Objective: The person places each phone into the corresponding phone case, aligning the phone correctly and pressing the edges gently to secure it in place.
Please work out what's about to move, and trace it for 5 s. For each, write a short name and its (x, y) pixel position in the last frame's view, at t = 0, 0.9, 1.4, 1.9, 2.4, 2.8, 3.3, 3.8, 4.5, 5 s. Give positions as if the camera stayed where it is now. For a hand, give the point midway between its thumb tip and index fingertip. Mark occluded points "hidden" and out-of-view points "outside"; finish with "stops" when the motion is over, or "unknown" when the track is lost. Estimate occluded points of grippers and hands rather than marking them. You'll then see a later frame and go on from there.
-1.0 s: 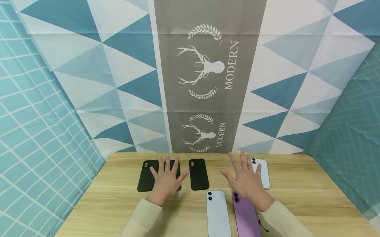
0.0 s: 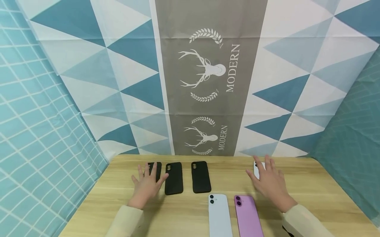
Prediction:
left hand: (157, 169) (145, 173) (142, 176) (144, 181) (144, 182) (145, 183) (144, 183) (138, 181) stops
right hand: (249, 164) (261, 170) (266, 176) (264, 181) (259, 182) (258, 181) (261, 178) (265, 176) (266, 175) (269, 174)

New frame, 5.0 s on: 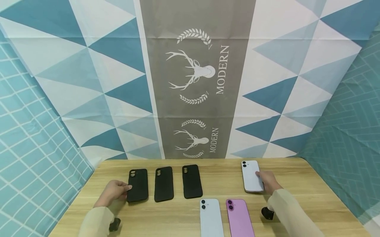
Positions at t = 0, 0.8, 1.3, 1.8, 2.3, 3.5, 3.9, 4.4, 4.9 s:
black phone case: (138, 185) (147, 179) (150, 178) (156, 176) (160, 177) (171, 175) (174, 176) (181, 175) (188, 175)
white smartphone: (252, 176) (251, 174) (245, 174) (240, 175) (235, 176) (226, 176) (225, 176) stops
left hand: (124, 190) (133, 183) (137, 182) (143, 180) (146, 180) (158, 179) (162, 180) (169, 178) (176, 177)
right hand: (260, 176) (258, 172) (251, 171) (244, 172) (238, 174) (230, 173) (229, 173) stops

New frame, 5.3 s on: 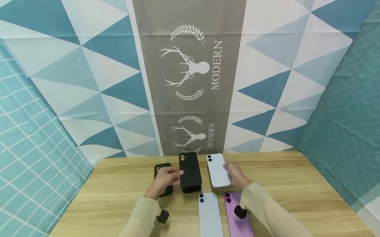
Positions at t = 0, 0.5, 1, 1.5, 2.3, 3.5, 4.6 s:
black phone case: (190, 169) (194, 169) (199, 170) (202, 170) (204, 169) (208, 170) (209, 170)
white smartphone: (218, 170) (217, 171) (217, 170) (218, 170) (218, 169) (217, 169) (210, 170)
left hand: (178, 173) (183, 172) (188, 173) (191, 173) (192, 172) (197, 173) (199, 174)
right hand: (221, 167) (220, 168) (219, 167) (217, 167) (214, 166) (212, 164) (211, 163)

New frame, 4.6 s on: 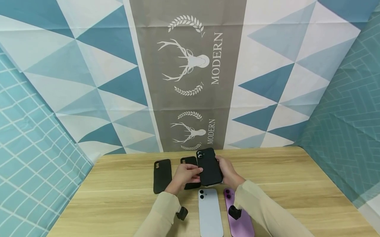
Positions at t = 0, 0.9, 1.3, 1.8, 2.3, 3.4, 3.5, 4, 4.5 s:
black phone case: (209, 167) (210, 166) (209, 167) (208, 167) (209, 169) (207, 178) (207, 178) (204, 172) (195, 161)
white smartphone: (210, 167) (210, 166) (209, 167) (208, 167) (209, 169) (207, 178) (207, 178) (204, 172) (195, 161)
left hand: (199, 171) (199, 170) (198, 170) (198, 171) (193, 162) (191, 169) (191, 169) (186, 167) (176, 161)
right hand: (211, 160) (215, 160) (210, 160) (206, 166) (206, 168) (201, 176) (201, 175) (205, 166) (211, 166)

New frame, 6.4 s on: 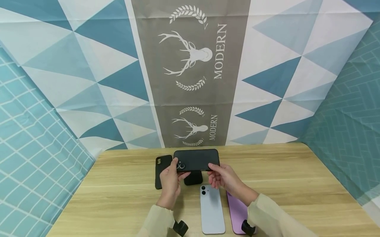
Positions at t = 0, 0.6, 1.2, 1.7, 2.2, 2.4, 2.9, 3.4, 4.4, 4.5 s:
black phone case: (197, 160) (198, 160) (198, 159) (199, 159) (198, 160) (199, 160) (201, 162) (204, 166) (218, 181) (218, 182)
white smartphone: (197, 160) (198, 160) (198, 159) (199, 159) (198, 160) (199, 160) (201, 162) (204, 166) (218, 181) (218, 182)
left hand: (177, 161) (178, 161) (183, 160) (197, 166) (193, 167) (193, 168) (193, 169) (196, 171) (205, 183) (206, 184)
right hand: (206, 172) (208, 171) (209, 167) (208, 166) (207, 168) (209, 166) (215, 162) (216, 159) (207, 157) (206, 158)

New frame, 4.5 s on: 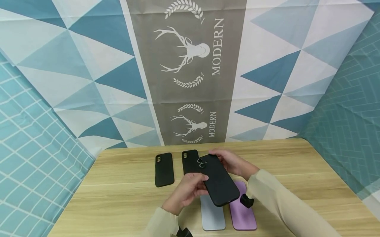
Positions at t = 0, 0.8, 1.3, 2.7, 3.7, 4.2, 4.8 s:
black phone case: (217, 180) (219, 183) (218, 177) (214, 159) (214, 160) (209, 159) (209, 159)
white smartphone: (217, 180) (219, 183) (218, 177) (214, 159) (214, 161) (209, 159) (209, 160)
left hand: (205, 182) (208, 183) (207, 182) (194, 171) (191, 167) (189, 167) (187, 166)
right hand: (205, 156) (207, 160) (215, 155) (229, 147) (229, 155) (228, 159) (229, 166)

